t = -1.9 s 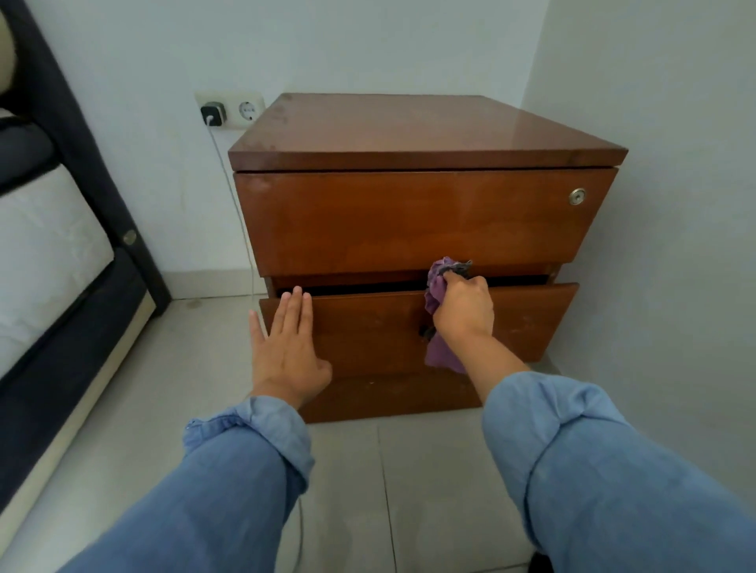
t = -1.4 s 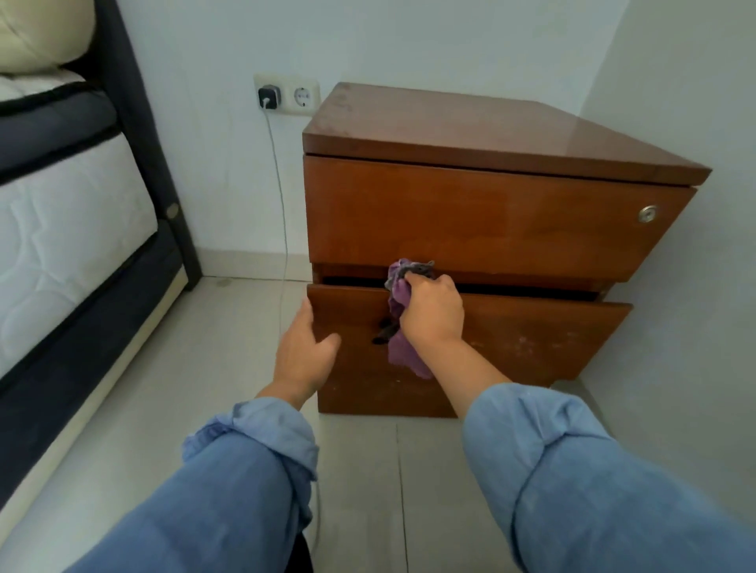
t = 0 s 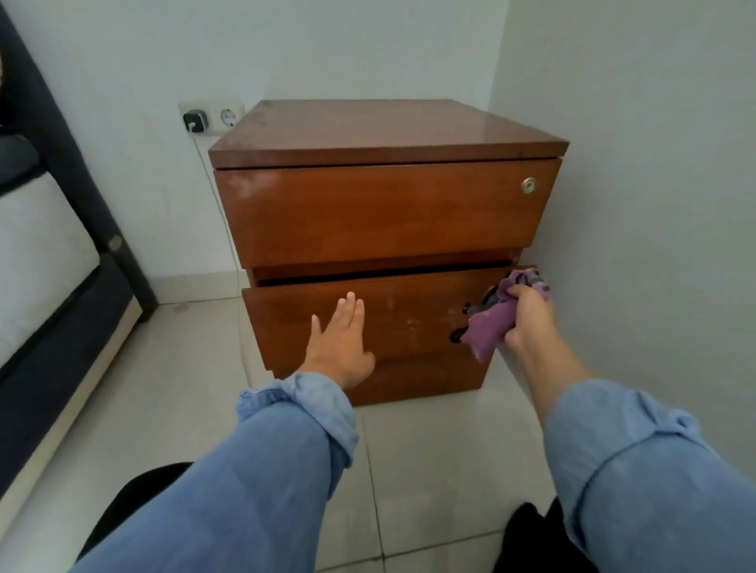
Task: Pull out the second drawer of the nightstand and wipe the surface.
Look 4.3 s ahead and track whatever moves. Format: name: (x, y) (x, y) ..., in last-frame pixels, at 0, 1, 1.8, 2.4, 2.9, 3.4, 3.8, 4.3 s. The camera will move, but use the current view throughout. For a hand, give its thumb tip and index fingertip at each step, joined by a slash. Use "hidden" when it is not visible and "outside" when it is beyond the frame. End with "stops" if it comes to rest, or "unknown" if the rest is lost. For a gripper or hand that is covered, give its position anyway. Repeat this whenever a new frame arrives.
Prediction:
purple rag with black trim: (496, 314) (414, 274) (494, 310) (392, 349) (488, 335) (405, 370) (424, 341) (401, 290)
brown wooden drawer: (390, 321) (382, 301) stops
left hand: (368, 349)/(360, 293) (334, 339)/(344, 288) (352, 326)/(354, 274) (353, 329)/(357, 276) (347, 378)/(361, 335) (348, 379)/(357, 336) (318, 374)/(318, 344) (264, 339)/(268, 321)
right hand: (500, 287)/(510, 288) (400, 281)/(412, 272) (503, 295)/(526, 290) (396, 338)/(390, 322) (507, 319)/(505, 309) (413, 352)/(414, 345) (428, 331)/(443, 314) (388, 296)/(402, 272)

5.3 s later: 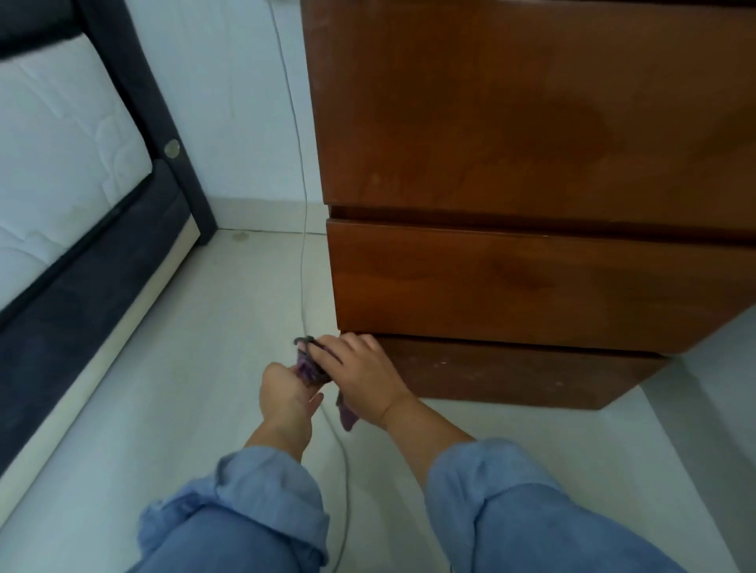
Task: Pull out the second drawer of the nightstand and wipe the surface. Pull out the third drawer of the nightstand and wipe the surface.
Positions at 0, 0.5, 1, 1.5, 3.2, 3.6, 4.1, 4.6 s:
purple rag with black trim: (317, 371) (543, 408) (620, 409) (621, 417) (630, 438) (645, 379) (533, 369) (522, 371)
brown wooden drawer: (496, 373) (496, 373) (496, 373) (500, 373) (500, 392) stops
left hand: (289, 374)/(316, 362) (390, 369)/(381, 359) (381, 338)/(340, 334) (378, 337)/(346, 334) (491, 409)/(468, 344) (490, 426)/(469, 345) (445, 405)/(434, 338) (369, 368)/(371, 355)
right hand: (348, 406)/(315, 348) (546, 410)/(542, 353) (622, 390)/(632, 355) (616, 390)/(635, 360) (654, 397)/(635, 387) (629, 408)/(657, 366) (538, 410)/(535, 348) (504, 405)/(520, 352)

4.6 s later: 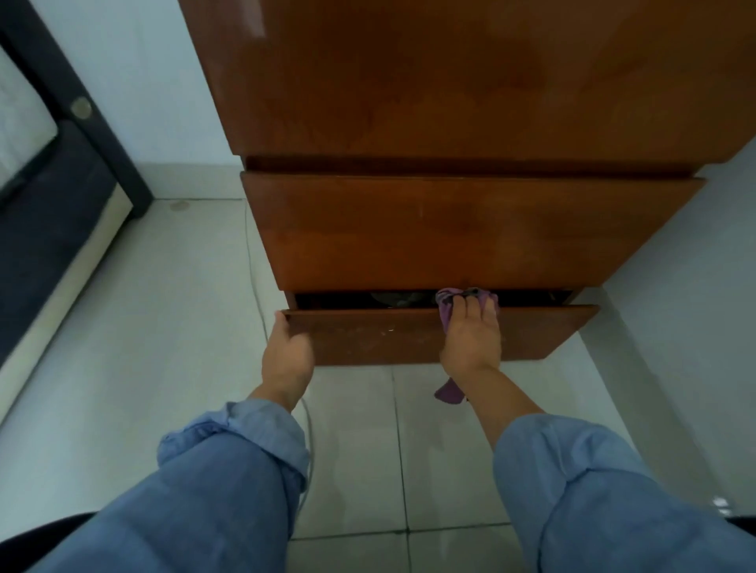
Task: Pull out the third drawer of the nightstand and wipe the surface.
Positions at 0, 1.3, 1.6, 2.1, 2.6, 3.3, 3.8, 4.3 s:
purple rag with black trim: (458, 314) (289, 233) (301, 272) (364, 331) (502, 324) (504, 314) (489, 313) (474, 311)
brown wooden drawer: (431, 337) (431, 337) (431, 337) (431, 337) (435, 337) (428, 318) stops
left hand: (308, 323)/(310, 311) (281, 317)/(307, 320) (279, 314)/(291, 316) (302, 327)/(312, 323) (364, 318)/(365, 313) (365, 309)/(345, 289) unknown
right hand: (443, 347)/(456, 297) (323, 261)/(294, 220) (313, 283)/(298, 272) (387, 332)/(375, 296) (530, 303)/(515, 293) (533, 307)/(545, 307) unknown

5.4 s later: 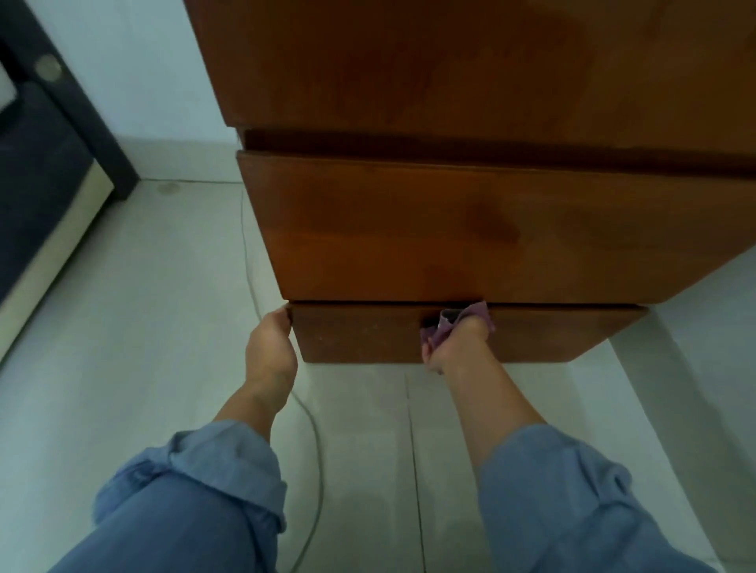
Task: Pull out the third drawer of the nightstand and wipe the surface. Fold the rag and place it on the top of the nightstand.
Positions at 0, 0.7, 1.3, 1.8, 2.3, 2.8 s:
purple rag with black trim: (456, 324) (300, 346) (196, 330) (342, 274) hidden hidden
left hand: (281, 314)/(307, 306) (223, 327)/(245, 312) (150, 327)/(157, 334) outside/(381, 32) unknown
right hand: (468, 313)/(447, 316) (305, 331)/(282, 355) (203, 291)/(155, 302) (393, 197)/(363, 191) unknown

